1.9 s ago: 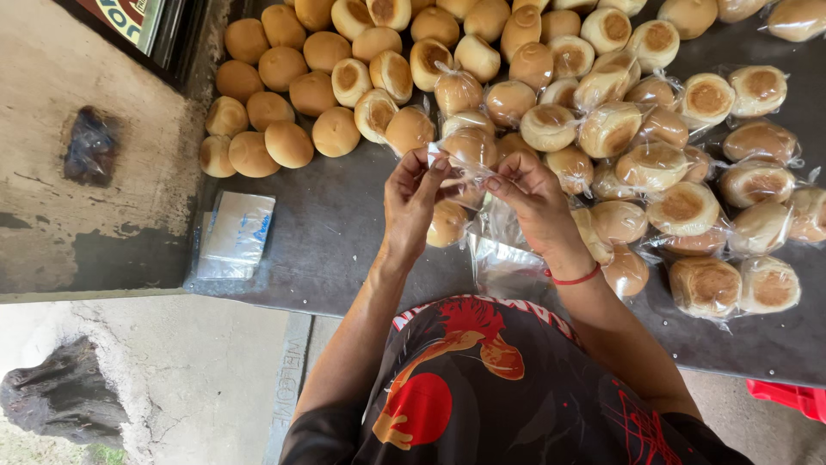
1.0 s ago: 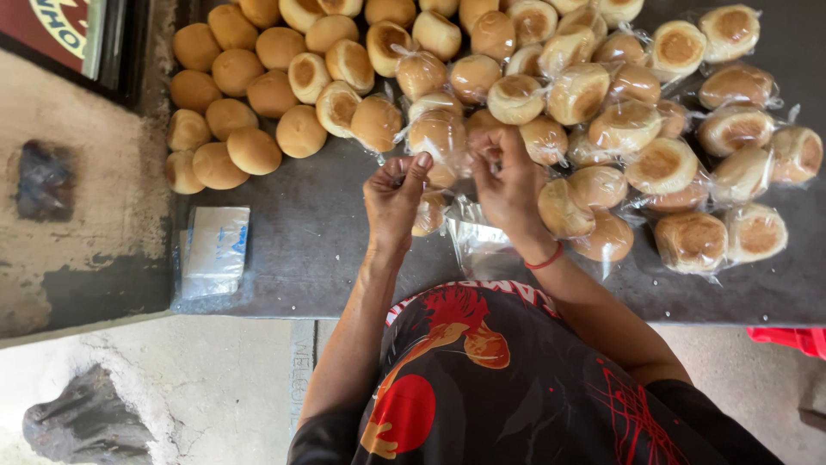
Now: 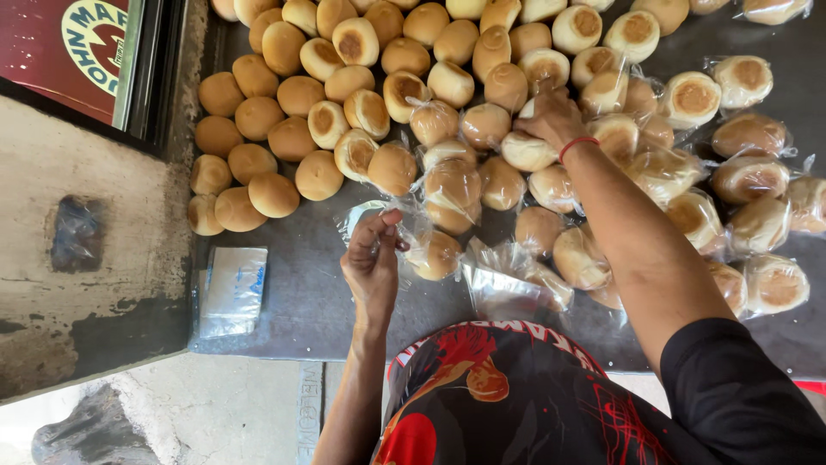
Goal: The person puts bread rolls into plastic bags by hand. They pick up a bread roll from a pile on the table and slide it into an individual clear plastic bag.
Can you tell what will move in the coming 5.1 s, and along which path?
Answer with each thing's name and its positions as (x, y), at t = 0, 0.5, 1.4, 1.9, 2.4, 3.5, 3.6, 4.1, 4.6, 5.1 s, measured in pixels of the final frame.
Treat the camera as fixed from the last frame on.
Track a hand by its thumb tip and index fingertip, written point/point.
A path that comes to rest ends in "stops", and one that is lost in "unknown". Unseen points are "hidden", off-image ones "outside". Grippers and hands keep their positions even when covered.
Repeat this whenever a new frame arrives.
clear plastic bag: (387, 226) (413, 220) (373, 231) (406, 256) (403, 261) (470, 214) (463, 191) (488, 280) (466, 252) (611, 194)
bread roll: hidden hidden (531, 131) (445, 243) (453, 240) (469, 206) (463, 182) (488, 285) (466, 257) (605, 193)
left hand: (392, 226)/(396, 216) (406, 224)/(409, 211) (435, 225)/(424, 196) (441, 235)/(440, 175) (452, 245)/(463, 188) (452, 213)/(446, 226) (455, 202)/(467, 219) (477, 237)/(474, 219) (465, 216)/(463, 213) (453, 217)/(444, 189)
right hand: (516, 122)/(546, 80) (521, 109)/(540, 73) (516, 143)/(541, 82) (461, 243)/(492, 176) (470, 235)/(463, 205) (503, 226)/(500, 220) (485, 237)/(480, 228) (495, 212)/(488, 209) (473, 224)/(475, 213) (671, 173)/(658, 178)

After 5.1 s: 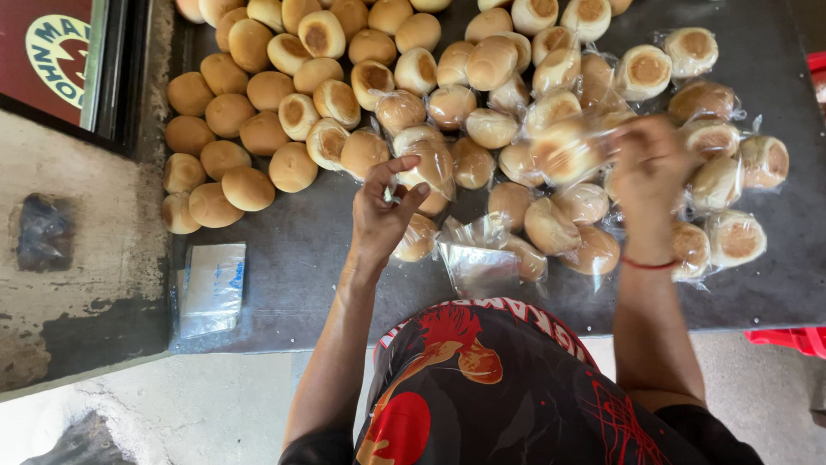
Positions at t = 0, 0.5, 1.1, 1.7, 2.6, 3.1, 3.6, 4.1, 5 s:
clear plastic bag: (570, 151) (650, 114) stops
bread roll: (565, 151) (650, 113) stops
clear plastic bag: hidden (479, 179) (488, 166) (460, 168) (420, 187) (368, 246) (391, 229) (398, 211) (389, 198)
bread roll: hidden hidden hidden hidden (581, 54) (387, 190) (389, 193) (396, 216) (386, 195)
left hand: (426, 189)/(416, 163) (500, 173)/(508, 122) (471, 177)/(466, 163) (423, 192)/(424, 183) (381, 203)/(390, 190) (403, 214)/(401, 164) (402, 207)/(400, 154) (384, 200)/(402, 175) (413, 171)/(427, 168)
right hand: (627, 133)/(616, 138) (495, 197)/(498, 199) (499, 181)/(517, 157) (601, 77)/(611, 53) (611, 73)/(610, 31) (446, 197)/(446, 131) (424, 206)/(412, 152) (460, 206)/(455, 200) (437, 206)/(429, 197)

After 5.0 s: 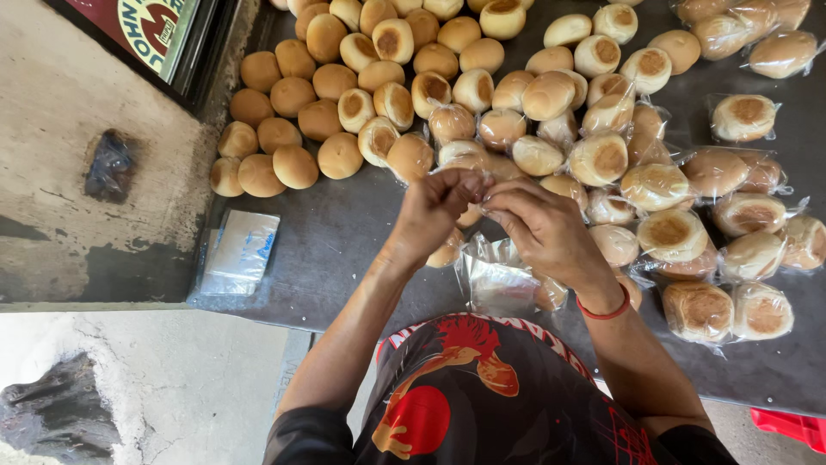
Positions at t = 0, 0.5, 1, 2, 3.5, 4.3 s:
clear plastic bag: (478, 191) (494, 221) (484, 209) (730, 172) (743, 208) (743, 208)
bread roll: (475, 187) (494, 227) (484, 214) (730, 172) (741, 208) (741, 208)
clear plastic bag: hidden hidden hidden (510, 273) (497, 207) (473, 183)
left hand: (479, 178)/(490, 180) (489, 196)/(493, 180) (481, 184)/(484, 181) (506, 271)/(524, 231) (472, 181)/(466, 188) (420, 172)/(414, 163)
right hand: (495, 215)/(490, 205) (509, 184)/(507, 176) (492, 194)/(495, 172) (644, 181)/(641, 179) (536, 179)/(528, 182) (536, 181)/(529, 180)

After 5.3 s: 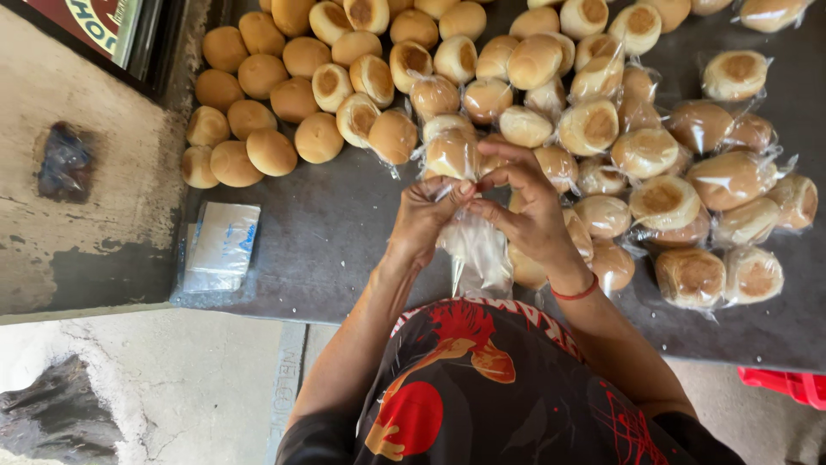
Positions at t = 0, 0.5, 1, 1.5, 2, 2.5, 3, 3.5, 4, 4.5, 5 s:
clear plastic bag: (467, 222) (484, 208) (483, 205) (478, 217) (475, 198) (416, 206) (427, 216) (422, 194) (385, 225) (392, 197) (414, 188)
bread roll: (534, 61) (534, 61) (534, 61) (534, 61) (534, 61) (534, 61) (530, 72) (450, 66) (468, 24) (432, 48) (403, 157)
left hand: (467, 188)/(469, 191) (463, 192)/(468, 196) (485, 171)/(484, 163) (477, 198)/(478, 190) (472, 208)/(473, 204) (424, 205)/(407, 180) (411, 250)/(428, 242) (448, 210)/(442, 178) (388, 240)/(385, 212) (402, 197)/(389, 166) (408, 186)/(396, 137)
right hand: (468, 211)/(478, 190) (526, 176)/(524, 169) (495, 183)/(499, 174) (492, 200)/(479, 181) (485, 200)/(493, 192) (501, 136)/(504, 122) (506, 76)/(550, 52) (467, 121)/(488, 88) (457, 74)/(469, 22) (468, 67)/(461, 52) (428, 194)/(427, 145)

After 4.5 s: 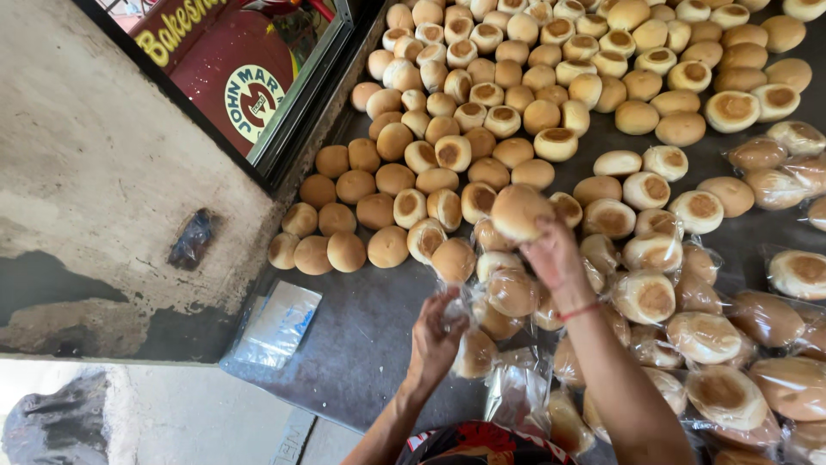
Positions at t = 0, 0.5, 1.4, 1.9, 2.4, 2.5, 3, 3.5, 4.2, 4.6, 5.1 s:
clear plastic bag: (454, 316) (485, 322) (554, 304) (535, 351) (545, 385) (539, 374) (537, 364) (525, 295) (546, 371) (697, 349) (668, 363)
bread roll: (521, 212) (502, 311) (565, 308) (541, 363) (550, 400) (542, 387) (542, 372) (538, 297) (547, 379) (697, 350) (668, 363)
left hand: (464, 318)/(457, 287) (477, 314)/(475, 271) (522, 327)/(525, 320) (507, 326)/(510, 317) (539, 363)/(533, 347) (537, 355)/(538, 337) (538, 332)/(537, 323) (497, 285)/(485, 278) (561, 334)/(550, 324) (553, 293)/(578, 299) (540, 304)/(543, 302)
right hand: (541, 219)/(534, 203) (494, 326)/(504, 287) (610, 344)/(601, 347) (562, 331)/(557, 338) (546, 336)/(540, 330) (551, 333)/(549, 327) (542, 344)/(547, 329) (598, 348)/(604, 345) (585, 380)/(580, 387) (653, 369)/(659, 354) (602, 339)/(591, 335)

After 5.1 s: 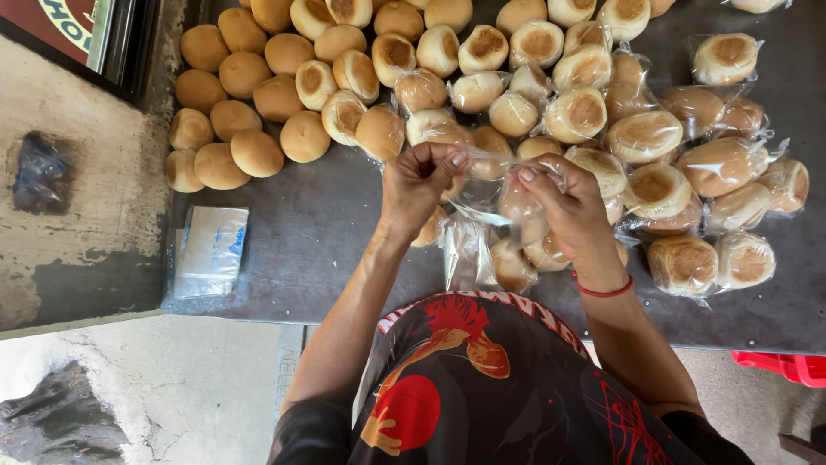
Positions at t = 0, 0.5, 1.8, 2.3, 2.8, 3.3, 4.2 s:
clear plastic bag: (490, 187) (485, 196) (407, 179) (418, 189) (439, 251) (453, 129) (472, 216)
bread roll: (483, 49) (483, 49) (442, 151) (435, 191) (437, 267) (452, 127) (472, 223)
left hand: (460, 156)/(464, 153) (469, 199)/(472, 204) (430, 188)/(419, 138) (421, 211)/(423, 157) (422, 209)/(426, 190) (425, 178)/(417, 161) (465, 189)/(458, 180)
right hand: (525, 174)/(514, 174) (498, 189)/(501, 187) (440, 179)/(457, 117) (452, 229)/(445, 183) (469, 220)/(461, 225) (498, 181)/(496, 177) (472, 171)/(467, 166)

